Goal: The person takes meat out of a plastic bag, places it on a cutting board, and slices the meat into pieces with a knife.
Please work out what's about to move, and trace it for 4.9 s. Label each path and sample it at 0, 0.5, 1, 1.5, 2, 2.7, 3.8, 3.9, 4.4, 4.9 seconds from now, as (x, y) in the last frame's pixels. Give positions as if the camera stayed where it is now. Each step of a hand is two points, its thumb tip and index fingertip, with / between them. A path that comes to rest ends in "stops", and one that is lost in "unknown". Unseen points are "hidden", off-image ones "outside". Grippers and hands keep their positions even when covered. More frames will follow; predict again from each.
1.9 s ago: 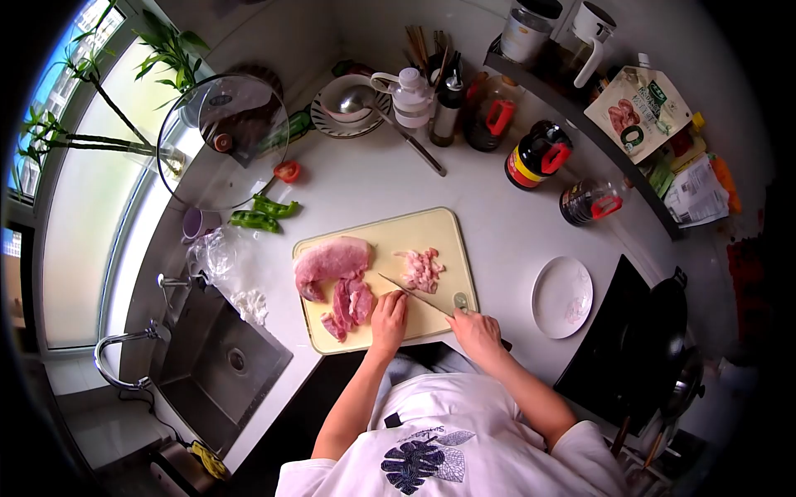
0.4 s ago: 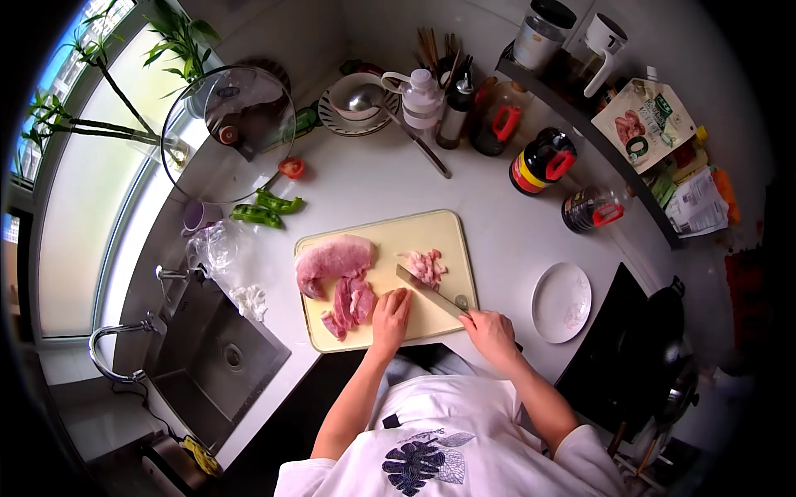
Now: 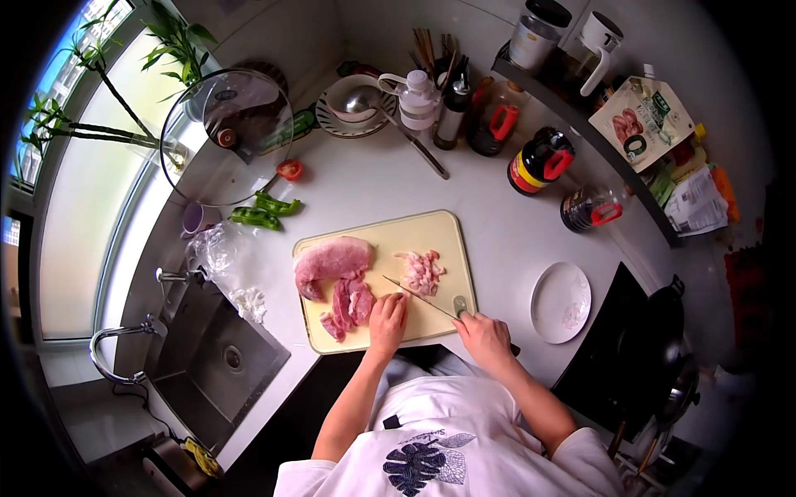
cleaver with wooden handle: (430, 304) (416, 297) (434, 302) (418, 299) (418, 297) (418, 298) (455, 315) (448, 315) (436, 314) (448, 316)
left hand: (403, 306)/(404, 294) (404, 306)/(405, 294) (404, 306)/(406, 294) (403, 305)/(404, 294) (403, 306)/(404, 295) (405, 306)/(404, 297) (408, 264)/(403, 261) (412, 279)/(404, 265) (425, 288)/(418, 252) (363, 266)/(359, 262)
right hand: (456, 323)/(467, 325) (439, 315)/(449, 316) (461, 322)/(471, 324) (445, 318)/(456, 321) (443, 314)/(454, 316) (444, 318)/(456, 322) (490, 328)/(490, 313) (484, 329)/(482, 311) (475, 331)/(473, 317) (486, 330)/(486, 320)

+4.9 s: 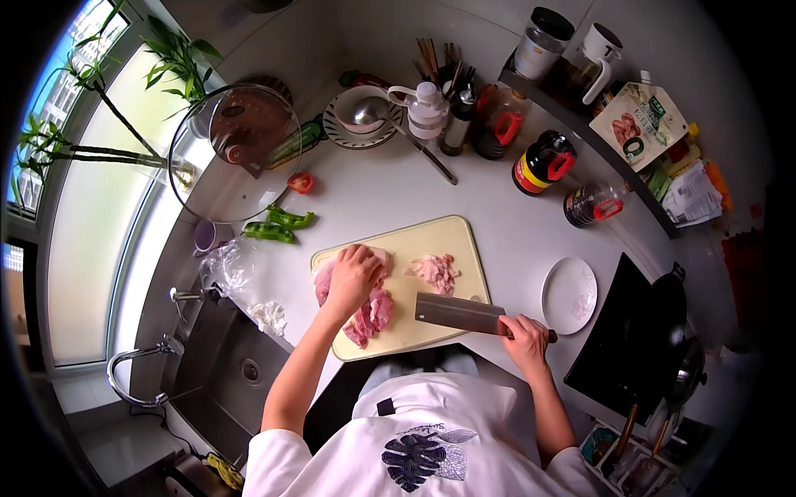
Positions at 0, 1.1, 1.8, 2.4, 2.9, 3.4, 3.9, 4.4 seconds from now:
cleaver with wooden handle: (468, 316) (448, 316) (449, 316) (468, 300) (442, 307) (442, 291) (456, 289) (439, 311)
lean piece of raw pork: (381, 309) (381, 309) (384, 306) (415, 290) (398, 294) (404, 294) (438, 303) (431, 307)
left hand: (384, 274)/(379, 271) (354, 319)/(358, 321) (397, 317)/(379, 327) (396, 292)/(414, 291) (387, 313)/(389, 316) (392, 305)/(399, 302) (404, 302)/(415, 304) (390, 328)/(389, 326)
right hand: (504, 326)/(503, 317) (479, 330)/(482, 324) (480, 331)/(484, 327) (493, 321)/(498, 321) (474, 321)/(479, 318) (473, 309)/(478, 307) (489, 312)/(495, 314) (473, 327)/(477, 325)

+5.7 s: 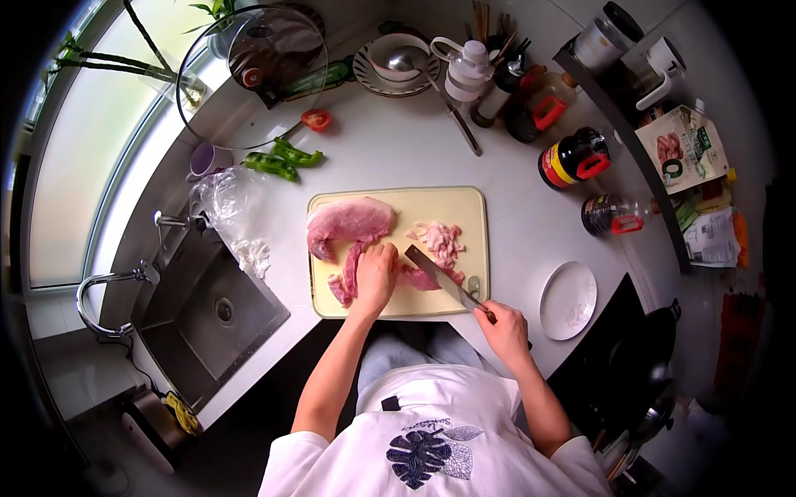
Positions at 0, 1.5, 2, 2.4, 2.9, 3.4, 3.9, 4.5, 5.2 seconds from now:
cleaver with wooden handle: (446, 282) (444, 271) (431, 294) (435, 288) (443, 289) (437, 295) (441, 273) (468, 309) (457, 265)
lean piece of raw pork: (428, 278) (430, 278) (430, 276) (432, 275) (438, 276) (439, 275) (426, 277) (436, 273) (419, 252)
left hand: (396, 267)/(393, 260) (401, 306)/(403, 283) (400, 306)/(402, 282) (398, 307)/(401, 284) (411, 286)/(407, 276) (406, 287)/(404, 282) (393, 281)/(394, 273) (411, 280)/(413, 268) (399, 263)/(398, 268)
right hand: (478, 311)/(482, 309) (483, 295)/(490, 296) (474, 314)/(477, 315) (468, 312)/(477, 312) (468, 319)/(477, 322) (464, 324)/(471, 328) (467, 303)/(472, 307) (492, 331)/(496, 332) (485, 294)/(489, 298)

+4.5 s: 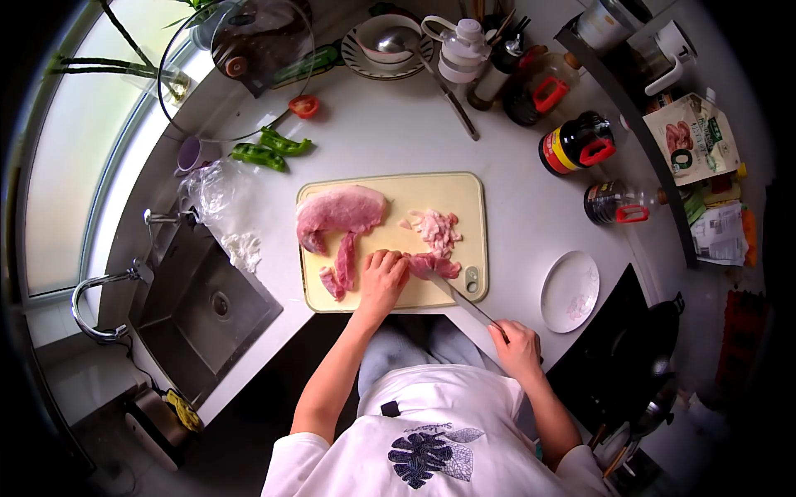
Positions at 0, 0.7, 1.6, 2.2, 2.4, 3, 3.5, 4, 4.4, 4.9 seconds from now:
cleaver with wooden handle: (465, 302) (453, 256) (417, 264) (424, 251) (420, 254) (412, 260) (408, 263) (410, 269) (429, 268) (422, 270)
lean piece of raw pork: (432, 265) (413, 242) (416, 243) (407, 247) (416, 243) stops
left hand: (405, 271)/(407, 259) (392, 255)/(392, 259) (394, 263)/(393, 262) (378, 269)/(375, 258) (390, 260)/(387, 252) (391, 259)/(387, 261) (391, 268)/(385, 274) (384, 271)/(380, 274) (383, 276)/(377, 280) (389, 264)/(383, 262)
right hand: (491, 326)/(495, 326) (482, 288)/(488, 291) (446, 291)/(456, 296) (454, 283)/(460, 287) (451, 286)/(458, 291) (437, 286)/(446, 294) (439, 292)/(448, 298) (444, 294)/(452, 297) (460, 295)/(468, 298) (454, 298)/(462, 304)

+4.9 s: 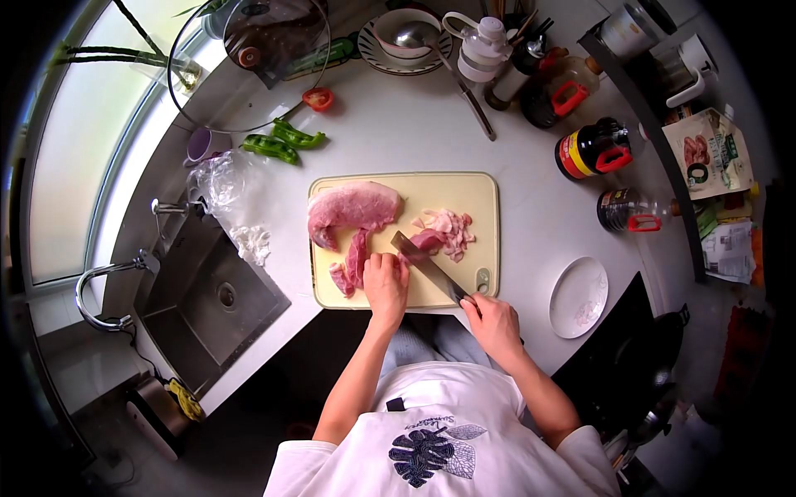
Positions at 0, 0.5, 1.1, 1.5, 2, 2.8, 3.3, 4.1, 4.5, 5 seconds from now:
cleaver with wooden handle: (434, 271) (420, 268) (419, 272) (406, 262) (431, 282) (431, 283) (436, 277) (433, 280) (430, 288) (447, 281)
left hand: (401, 263)/(395, 261) (398, 265)/(394, 267) (397, 268)/(393, 268) (391, 278)/(387, 280) (395, 275)/(386, 266) (397, 274)/(384, 268) (396, 276)/(392, 272) (394, 277)/(391, 271) (395, 281)/(390, 274) (386, 288)/(383, 282)
right hand: (465, 301)/(473, 306) (449, 296)/(456, 302) (449, 300)/(457, 306) (435, 285)/(442, 288) (462, 308)/(471, 311) (463, 308)/(471, 310) (465, 302)/(473, 305) (469, 302)/(475, 302) (460, 309)/(468, 309) (474, 307)/(482, 310)

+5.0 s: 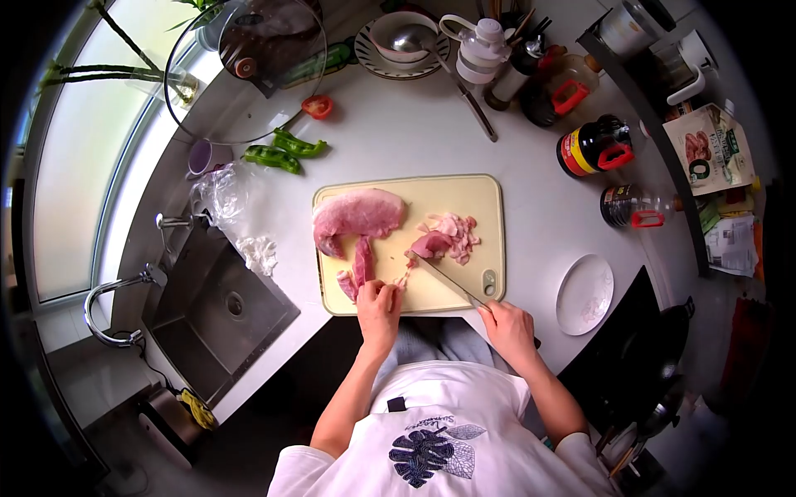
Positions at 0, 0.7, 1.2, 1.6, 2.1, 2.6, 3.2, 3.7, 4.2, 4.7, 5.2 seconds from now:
cleaver with wooden handle: (454, 285) (442, 296) (445, 294) (440, 303) (411, 329) (291, 451) (277, 481) (282, 467) (417, 402) (477, 327) (462, 295)
lean piece of raw pork: (430, 246) (430, 246) (430, 246) (430, 246) (430, 246) (430, 246) (430, 246) (430, 246) (430, 246) (429, 245) (388, 234)
small scrap of pork sinew: (402, 282) (398, 286) (395, 289) (360, 345) (317, 411) outside hidden hidden hidden hidden hidden
left hand: (394, 293)/(391, 288) (402, 283)/(396, 279) (374, 300)/(370, 290) (397, 287)/(391, 286) (318, 409)/(319, 408) outside (296, 494)/(295, 494) (268, 483)/(269, 483) (324, 427)/(319, 422) (415, 269)/(411, 254) (391, 242)/(391, 236)
right hand: (481, 309)/(489, 312) (467, 318)/(477, 317) (476, 320)/(487, 323) (463, 332)/(469, 332) (438, 360)/(443, 359) (316, 459)/(329, 461) (294, 490)/(304, 494) (307, 480)/(313, 479) (411, 431)/(420, 425) (497, 360)/(504, 364) (488, 317)/(496, 320)

